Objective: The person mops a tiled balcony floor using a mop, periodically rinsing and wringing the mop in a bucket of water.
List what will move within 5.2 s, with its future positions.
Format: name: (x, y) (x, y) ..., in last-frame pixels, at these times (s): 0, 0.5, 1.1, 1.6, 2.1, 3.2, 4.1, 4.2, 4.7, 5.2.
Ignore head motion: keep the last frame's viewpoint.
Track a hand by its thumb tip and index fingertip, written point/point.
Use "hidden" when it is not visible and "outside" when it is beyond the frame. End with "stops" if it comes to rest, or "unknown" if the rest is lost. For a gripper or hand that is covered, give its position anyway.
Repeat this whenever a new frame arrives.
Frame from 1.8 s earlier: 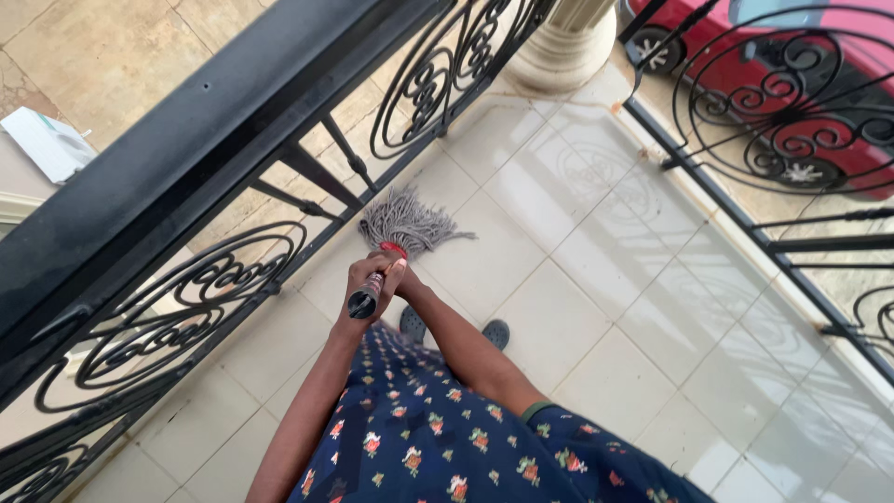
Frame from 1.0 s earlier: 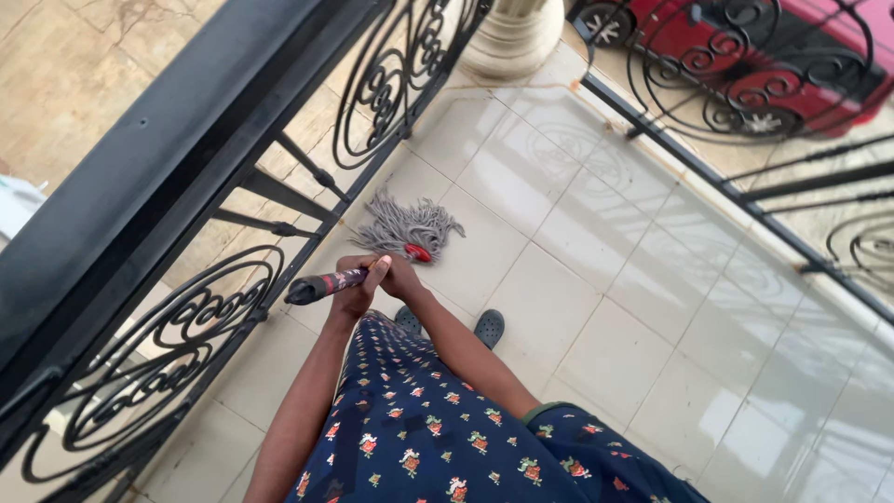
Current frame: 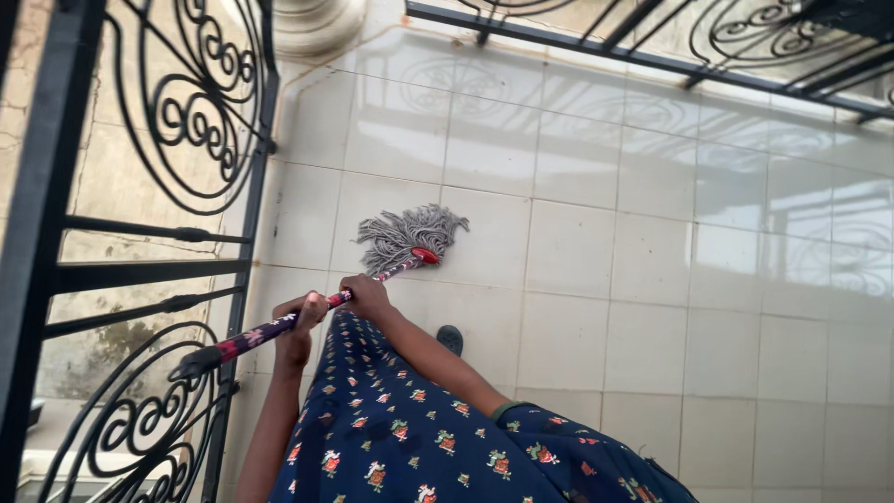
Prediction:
grey string mop with floral handle: (423, 257) (530, 253) (508, 213) (553, 259) (490, 264) (473, 284) (320, 260) (340, 260) (469, 292) (498, 308)
left hand: (317, 293)/(317, 320) (443, 281)/(446, 292) (455, 259)/(451, 265) (481, 286)/(477, 293) (445, 294)/(429, 306) (395, 313)/(397, 326) (296, 313)/(300, 322) (295, 315)/(303, 325) (390, 327)/(396, 335) (462, 338)/(451, 344)
right hand: (346, 297)/(345, 292) (441, 282)/(450, 276) (435, 251)/(438, 246) (470, 279)/(470, 277) (419, 287)/(421, 281) (399, 311)/(399, 308) (294, 320)/(289, 314) (301, 320)/(297, 313) (395, 323)/(394, 322) (445, 314)/(444, 315)

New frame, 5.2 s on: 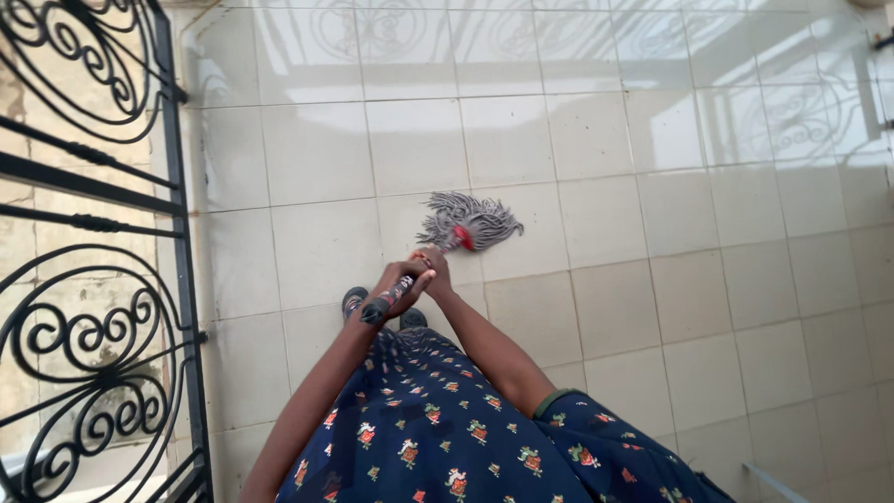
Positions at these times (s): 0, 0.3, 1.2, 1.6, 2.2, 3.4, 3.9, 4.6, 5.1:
grey string mop with floral handle: (461, 238) (418, 217) (413, 238) (282, 236) (354, 236) (296, 239) (410, 226) (506, 223) (559, 225)
left hand: (429, 276)/(420, 284) (408, 274)/(404, 279) (390, 288)/(382, 301) (292, 298)/(290, 310) (286, 270)/(295, 280) (183, 302)/(206, 316) (330, 268)/(342, 276) (428, 267)/(434, 279) (514, 276)/(512, 280)
right hand: (411, 257)/(411, 258) (386, 261)/(386, 257) (374, 275)/(375, 268) (276, 301)/(272, 293) (303, 280)/(300, 270) (245, 309)/(245, 304) (343, 268)/(343, 266) (428, 273)/(428, 270) (492, 273)/(495, 265)

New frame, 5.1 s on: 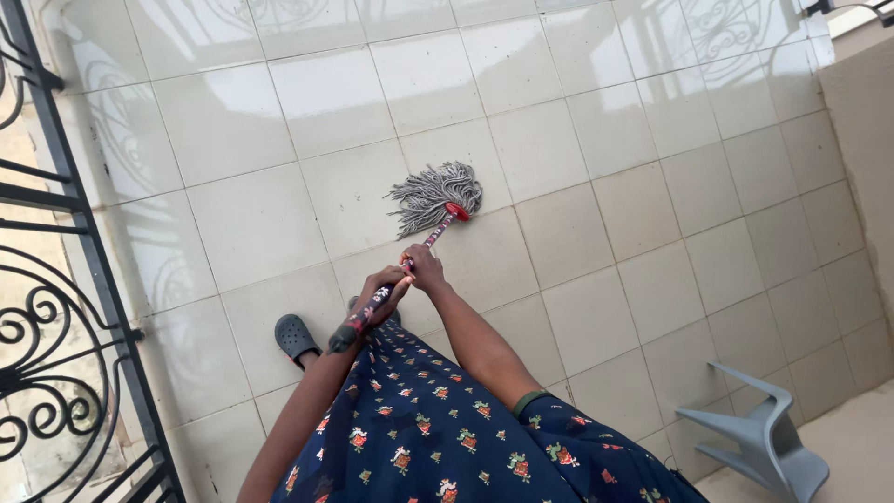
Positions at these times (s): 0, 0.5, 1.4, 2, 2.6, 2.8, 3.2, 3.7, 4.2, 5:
grey string mop with floral handle: (455, 212) (452, 240) (136, 278) (68, 319) (78, 366) (122, 331) (204, 216) (185, 243) (164, 288) (328, 226)
left hand: (409, 279)/(409, 282) (397, 297)/(395, 305) (122, 369)/(128, 383) (76, 379)/(85, 390) (146, 402)/(162, 405) (162, 392)/(176, 388) (192, 315)/(212, 316) (160, 334)/(176, 342) (37, 434)/(65, 454) (277, 312)/(283, 317)
right hand: (400, 268)/(402, 260) (389, 287)/(390, 278) (165, 351)/(160, 345) (138, 361)/(137, 363) (212, 396)/(210, 396) (227, 379)/(226, 380) (250, 296)/(245, 300) (203, 325)/(199, 322) (165, 385)/(161, 385) (290, 302)/(290, 296)

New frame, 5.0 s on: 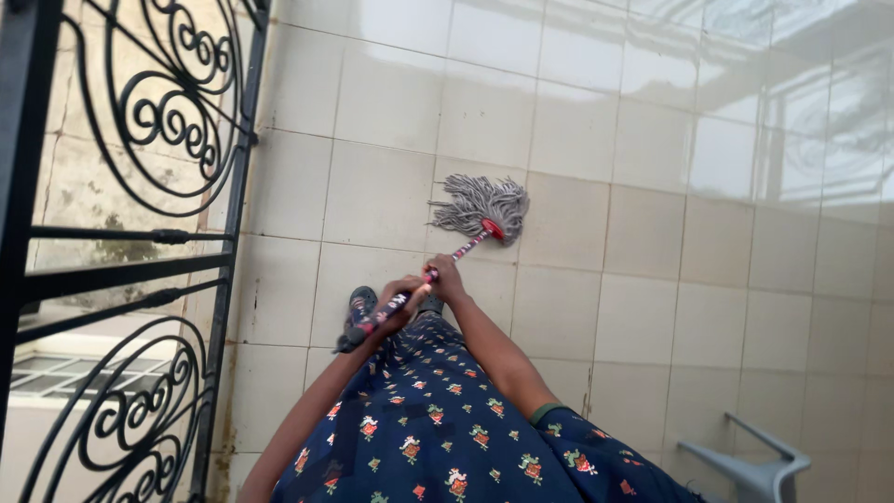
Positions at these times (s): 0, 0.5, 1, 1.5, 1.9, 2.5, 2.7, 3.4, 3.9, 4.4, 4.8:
grey string mop with floral handle: (490, 229) (447, 211) (525, 246) (517, 266) (421, 192) (356, 181) (438, 194) (514, 251) (515, 240) (556, 265) (498, 221)
left hand: (428, 292)/(428, 297) (367, 271)/(374, 282) (457, 289)/(459, 296) (458, 310)/(445, 316) (375, 255)/(363, 264) (267, 222)/(281, 234) (328, 227)/(338, 239) (437, 252)/(436, 266) (423, 248)/(424, 263) (477, 291)/(474, 296) (448, 247)/(440, 255)
right hand: (418, 277)/(423, 273) (368, 263)/(365, 260) (446, 275)/(448, 270) (443, 286)/(447, 284) (354, 242)/(359, 237) (282, 243)/(283, 234) (341, 242)/(342, 235) (418, 253)/(426, 252) (412, 254)/(413, 253) (466, 281)/(470, 279) (422, 239)/(425, 240)

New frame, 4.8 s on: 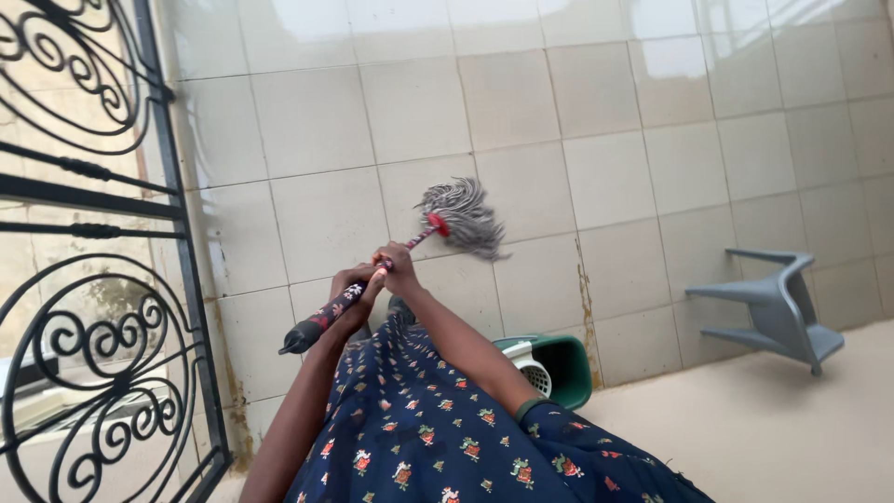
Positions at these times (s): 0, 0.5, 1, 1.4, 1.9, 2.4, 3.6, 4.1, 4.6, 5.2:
grey string mop with floral handle: (436, 225) (264, 248) (349, 259) (408, 281) (275, 279) (420, 291) (376, 348) (398, 349) (453, 378) (283, 380)
left hand: (383, 275)/(380, 286) (292, 304)/(295, 314) (242, 321)/(260, 336) (315, 336)/(323, 348) (222, 342)/(232, 348) (318, 361)/(329, 370) (375, 414)/(372, 421) (302, 422)/(317, 425) (381, 426)/(383, 434) (264, 442)/(270, 441)
right hand: (373, 266)/(377, 265) (274, 308)/(273, 308) (289, 316)/(288, 311) (336, 323)/(337, 320) (252, 326)/(246, 317) (347, 335)/(345, 333) (346, 391)/(343, 381) (338, 388)/(334, 386) (383, 403)/(385, 397) (280, 413)/(275, 406)

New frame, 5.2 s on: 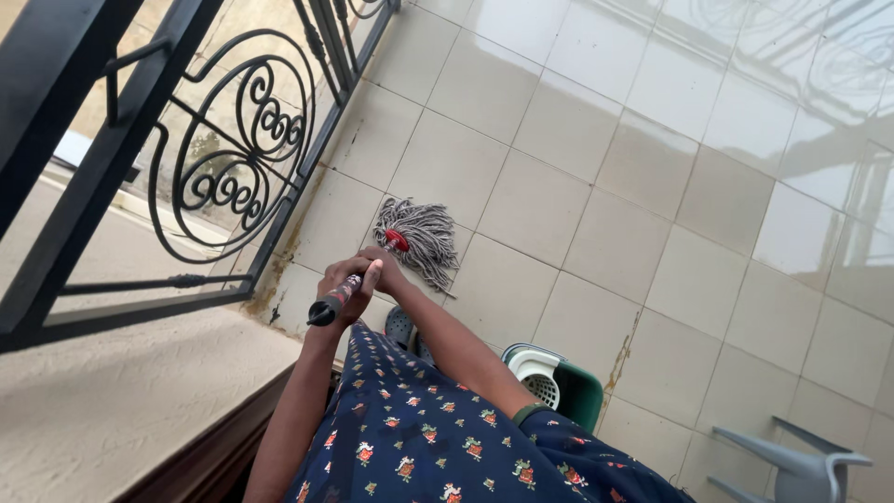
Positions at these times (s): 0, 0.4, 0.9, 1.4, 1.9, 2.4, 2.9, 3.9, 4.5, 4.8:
grey string mop with floral handle: (395, 240) (455, 269) (550, 322) (470, 254) (443, 254) (526, 271) (512, 305) (332, 405) (415, 480) (389, 483)
left hand: (380, 264)/(377, 270) (400, 274)/(398, 288) (473, 324)/(471, 339) (458, 259)/(458, 270) (450, 269)/(444, 278) (451, 267)/(457, 285) (442, 312)/(444, 330) (287, 479)/(285, 481) outside outside
right hand: (357, 273)/(356, 264) (394, 290)/(395, 287) (472, 327)/(471, 325) (428, 269)/(427, 266) (415, 287)/(412, 283) (454, 287)/(451, 287) (443, 315)/(442, 312) (292, 432)/(295, 423) (339, 487)/(344, 478) (326, 476)/(327, 471)

